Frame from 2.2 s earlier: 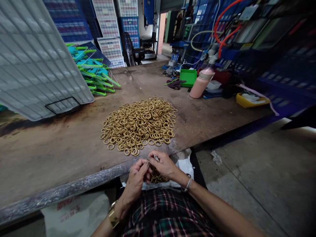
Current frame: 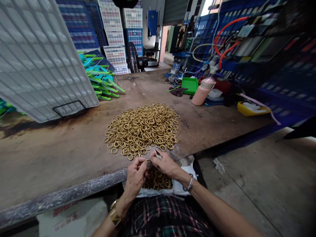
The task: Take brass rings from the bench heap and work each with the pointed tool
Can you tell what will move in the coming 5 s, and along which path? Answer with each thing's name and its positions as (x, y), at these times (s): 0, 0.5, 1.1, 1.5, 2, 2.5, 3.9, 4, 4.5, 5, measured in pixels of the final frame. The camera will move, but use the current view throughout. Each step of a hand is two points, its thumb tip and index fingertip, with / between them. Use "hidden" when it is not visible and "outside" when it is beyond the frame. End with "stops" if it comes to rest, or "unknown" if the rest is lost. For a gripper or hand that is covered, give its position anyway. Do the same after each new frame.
small pointed snips with white handle: (158, 155) (157, 158) (152, 166) (152, 153) (150, 151) (156, 155) (148, 151) (146, 152) (153, 150) (153, 151)
brass ring: (149, 160) (149, 162) (149, 162) (148, 164) (139, 174) hidden hidden hidden hidden hidden
brass ring: hidden hidden hidden hidden hidden (146, 159) (138, 175) (136, 176) (136, 171) hidden
left hand: (147, 160)/(148, 165) (148, 162)/(149, 168) (148, 162)/(148, 168) (148, 165)/(150, 171) (140, 160)/(141, 166) (144, 158)/(145, 162) (141, 162)/(142, 167) (139, 162)/(140, 166) (140, 158)/(139, 160) (144, 155)/(144, 160)
right hand: (151, 158)/(152, 161) (150, 158)/(152, 163) (154, 168)/(150, 165) (156, 155)/(153, 150) (154, 152)/(150, 149) (149, 157)/(151, 161) (149, 153)/(149, 150) (147, 153)/(147, 149) (153, 151)/(151, 149) (147, 150)/(147, 155)

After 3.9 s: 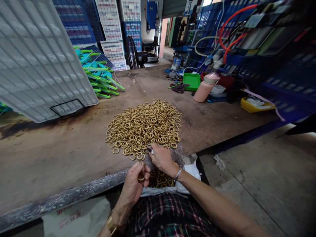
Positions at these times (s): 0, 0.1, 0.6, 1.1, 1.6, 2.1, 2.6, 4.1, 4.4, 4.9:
small pointed snips with white handle: (151, 151) (149, 151) (156, 149) (156, 151) (156, 151) (150, 159) (154, 149) (156, 151) (151, 158) (152, 152)
brass ring: hidden hidden (152, 150) (148, 155) (148, 155) (146, 155) (150, 165) hidden hidden hidden
brass ring: hidden hidden hidden hidden hidden hidden hidden (148, 155) (148, 155) (151, 164)
left hand: (144, 163)/(145, 167) (142, 163)/(143, 166) (144, 158)/(142, 160) (147, 155)/(147, 160) (145, 156)/(147, 159) (144, 157)/(146, 162) (148, 164)/(149, 172) (146, 156)/(149, 162) (146, 155)/(147, 161) (150, 163)/(150, 171)
right hand: (152, 153)/(152, 149) (150, 153)/(150, 149) (156, 150)/(154, 148) (150, 150)/(150, 155) (150, 150)/(149, 155) (153, 160)/(149, 157) (157, 153)/(154, 150) (150, 151)/(150, 156) (154, 160)/(150, 159) (156, 156)/(152, 153)

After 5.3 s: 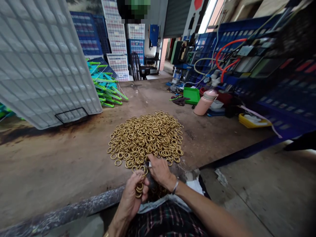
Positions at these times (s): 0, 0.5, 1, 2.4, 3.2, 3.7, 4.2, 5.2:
small pointed snips with white handle: (149, 163) (156, 165) (151, 161) (156, 165) (151, 173) (142, 159) (151, 160) (152, 166)
brass ring: hidden hidden hidden (148, 169) (148, 169) (136, 184) hidden hidden
brass ring: hidden hidden hidden hidden hidden hidden (144, 161) (145, 170)
left hand: (142, 173)/(144, 174) (141, 171)/(141, 180) (144, 171)/(144, 173) (149, 171)/(148, 176) (148, 172)/(147, 179) (138, 172)/(138, 176) (138, 168)/(138, 168) (146, 171)/(146, 175)
right hand: (151, 166)/(149, 160) (157, 167)/(154, 164) (152, 163)/(151, 160) (149, 166)/(149, 170) (153, 173)/(150, 170) (144, 160)/(144, 157) (144, 160)/(145, 163) (147, 164)/(146, 171)

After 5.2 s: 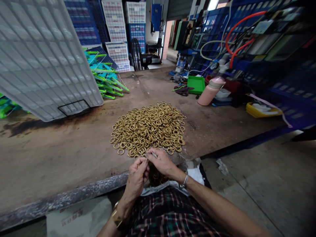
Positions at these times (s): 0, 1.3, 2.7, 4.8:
small pointed snips with white handle: (154, 155) (171, 179) (159, 155) (164, 161)
brass ring: (147, 158) (154, 184) hidden hidden
left hand: (148, 159)/(147, 163) (156, 184)/(155, 188) (168, 177)/(171, 174) (158, 166)/(159, 169)
right hand: (148, 153)/(148, 159) (175, 182)/(170, 180) (162, 159)/(159, 150) (158, 161)/(160, 163)

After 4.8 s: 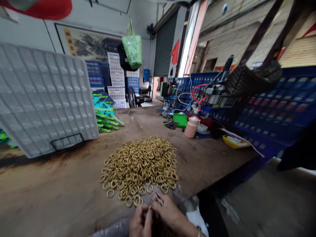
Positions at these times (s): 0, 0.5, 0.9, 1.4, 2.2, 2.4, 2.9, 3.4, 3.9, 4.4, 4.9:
small pointed snips with white handle: (159, 200) (160, 198) (160, 198) (159, 199) (159, 197) (159, 201) (161, 199) (153, 210) (155, 195) (150, 189) (155, 195)
brass ring: (150, 207) (152, 206) (152, 206) (148, 201) (152, 207) (151, 206) (151, 204) (151, 205) (152, 209) (142, 218) hidden
left hand: (152, 206)/(153, 212) (154, 206)/(154, 213) (152, 206)/(152, 213) (149, 201)/(150, 207) (151, 210)/(152, 210) (151, 206)/(151, 209) (151, 205)/(152, 213) (152, 206)/(151, 215) (152, 209)/(155, 218) (143, 202)/(143, 208) (146, 199)/(147, 205)
right hand: (152, 201)/(154, 204) (153, 200)/(155, 207) (153, 199)/(154, 207) (152, 200)/(151, 204) (153, 199)/(153, 204) (152, 200)/(153, 207) (156, 199)/(154, 205) (159, 215)/(152, 213) (158, 198)/(153, 193) (153, 192)/(152, 187) (148, 194)/(149, 199)

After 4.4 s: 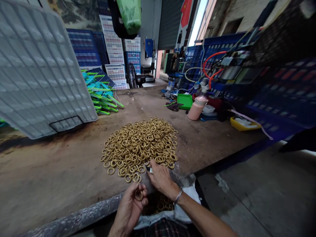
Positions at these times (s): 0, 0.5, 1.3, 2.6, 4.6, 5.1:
small pointed snips with white handle: (149, 169) (152, 176) (147, 181) (146, 185) (149, 175) (150, 174)
right hand: (152, 172)/(151, 167) (145, 175)/(146, 179) (151, 184)/(146, 183) (150, 183)/(146, 181) (144, 175)/(143, 179) (144, 173)/(144, 178)

